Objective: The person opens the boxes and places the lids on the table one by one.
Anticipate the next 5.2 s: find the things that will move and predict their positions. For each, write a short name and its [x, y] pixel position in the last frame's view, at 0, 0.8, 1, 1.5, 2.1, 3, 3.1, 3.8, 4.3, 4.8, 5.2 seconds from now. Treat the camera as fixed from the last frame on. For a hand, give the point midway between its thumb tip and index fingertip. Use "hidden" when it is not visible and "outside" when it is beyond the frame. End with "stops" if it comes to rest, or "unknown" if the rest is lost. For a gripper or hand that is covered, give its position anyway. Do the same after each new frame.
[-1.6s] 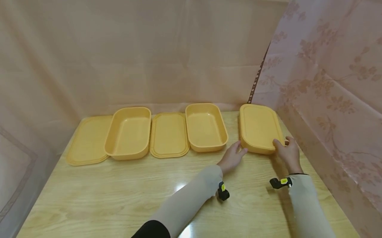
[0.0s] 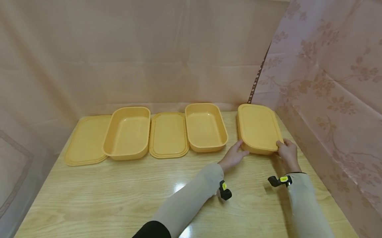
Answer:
yellow plastic box: [257, 134] [250, 133] [250, 133] [248, 132] [245, 133] stops
yellow plastic lid: [260, 127] [253, 126] [252, 126] [250, 126] [247, 126] [246, 127] stops
left hand: [246, 145] [241, 146] [240, 146] [238, 147] [237, 148] [236, 148] [236, 148] [236, 146] [235, 145] stops
right hand: [279, 140] [273, 137] [272, 137] [271, 136] [268, 136] [267, 136] [267, 136] [267, 135] [266, 135] [265, 135] [259, 136]

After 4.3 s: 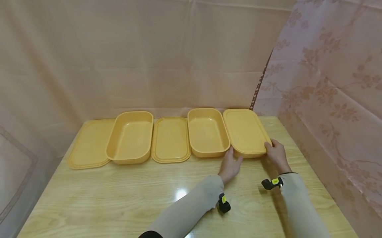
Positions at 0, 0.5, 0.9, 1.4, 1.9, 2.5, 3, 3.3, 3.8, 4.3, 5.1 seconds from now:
right hand: [268, 140] [268, 140] [261, 141] [252, 147] [249, 153] [249, 153] [249, 152] [250, 152] [250, 151] [252, 150] [254, 149]

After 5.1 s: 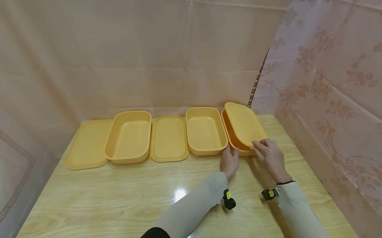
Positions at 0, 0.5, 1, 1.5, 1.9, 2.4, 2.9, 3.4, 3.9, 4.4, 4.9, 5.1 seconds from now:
yellow plastic lid: [246, 125] [247, 123] [251, 121] [252, 119] [257, 118] [264, 117] [268, 117] [272, 117] [274, 118] [275, 121] [276, 124] [276, 126]
right hand: [252, 147] [254, 145] [259, 142] [263, 139] [268, 138] [277, 135] [282, 132] [287, 133] [289, 133] [290, 135] [288, 139] [288, 141]

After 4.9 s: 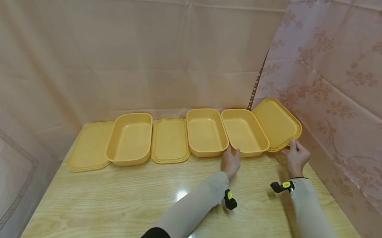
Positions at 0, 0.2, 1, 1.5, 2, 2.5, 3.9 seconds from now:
yellow plastic lid: [276, 125] [277, 126] [278, 129] [278, 132] [278, 133] [278, 132] hidden
right hand: [289, 139] [289, 142] [290, 146] [290, 149] stops

